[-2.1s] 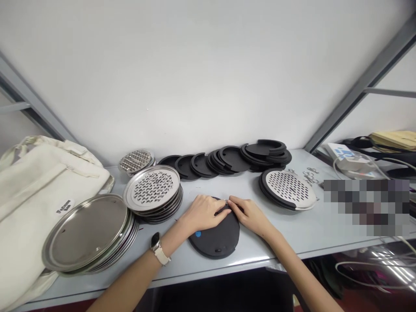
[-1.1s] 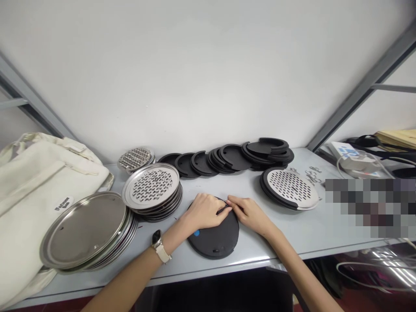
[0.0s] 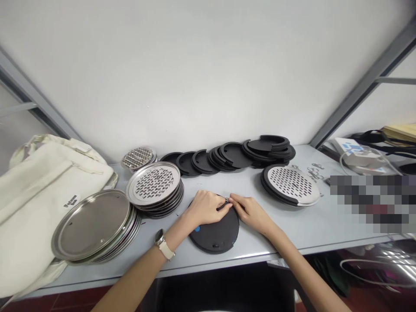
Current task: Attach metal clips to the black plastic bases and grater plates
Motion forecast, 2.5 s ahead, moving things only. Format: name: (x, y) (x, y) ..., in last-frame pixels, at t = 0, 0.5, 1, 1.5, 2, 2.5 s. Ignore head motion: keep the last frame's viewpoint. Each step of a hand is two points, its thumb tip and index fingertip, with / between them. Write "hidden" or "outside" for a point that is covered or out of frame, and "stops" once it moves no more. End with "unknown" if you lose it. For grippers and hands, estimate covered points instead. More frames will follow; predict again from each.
small metal clip: (228, 199) (229, 201) (230, 201) (240, 199) (236, 200) (228, 199)
left hand: (230, 205)/(218, 210) (230, 205)/(219, 210) (231, 206)/(220, 210) (224, 199)/(217, 207) (223, 211)/(216, 216) (225, 208)/(220, 206)
right hand: (230, 201)/(235, 211) (231, 201)/(234, 211) (233, 203)/(237, 213) (241, 202)/(246, 211) (238, 201)/(244, 211) (231, 199)/(233, 208)

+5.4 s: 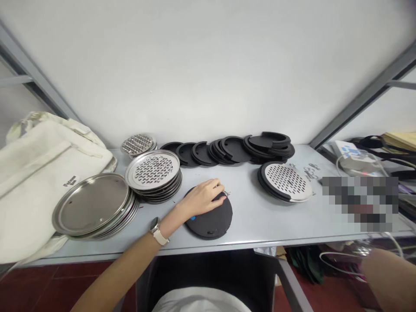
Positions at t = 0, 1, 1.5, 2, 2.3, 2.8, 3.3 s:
small metal clip: (226, 193) (224, 193) (224, 191) stops
left hand: (223, 198)/(221, 196) (223, 197)/(220, 196) (224, 197)/(220, 197) (221, 191)/(222, 192) (219, 184)/(222, 187) (219, 189)/(219, 190) (219, 198)/(216, 197)

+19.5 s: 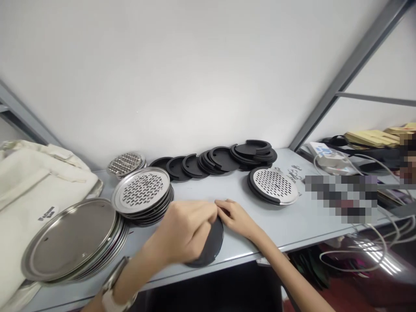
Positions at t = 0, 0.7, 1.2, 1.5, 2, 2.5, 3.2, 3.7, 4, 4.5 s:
small metal clip: (213, 207) (214, 206) (213, 207) (214, 208) (214, 208) (215, 205) (221, 202) (213, 205) stops
left hand: (208, 216)/(208, 223) (213, 215)/(207, 216) (213, 214)/(208, 216) (213, 214)/(207, 217) (213, 213)/(207, 215) (209, 216)/(205, 216) (209, 220)/(205, 220) (209, 218)/(206, 217) (209, 216)/(203, 218) (210, 215)/(204, 214)
right hand: (214, 206)/(219, 217) (214, 206)/(218, 216) (214, 206)/(215, 216) (215, 207)/(214, 216) (214, 207)/(220, 218) (216, 205)/(225, 214) (223, 194)/(223, 201) (213, 205)/(211, 207) (213, 205)/(210, 209) (212, 206)/(213, 211)

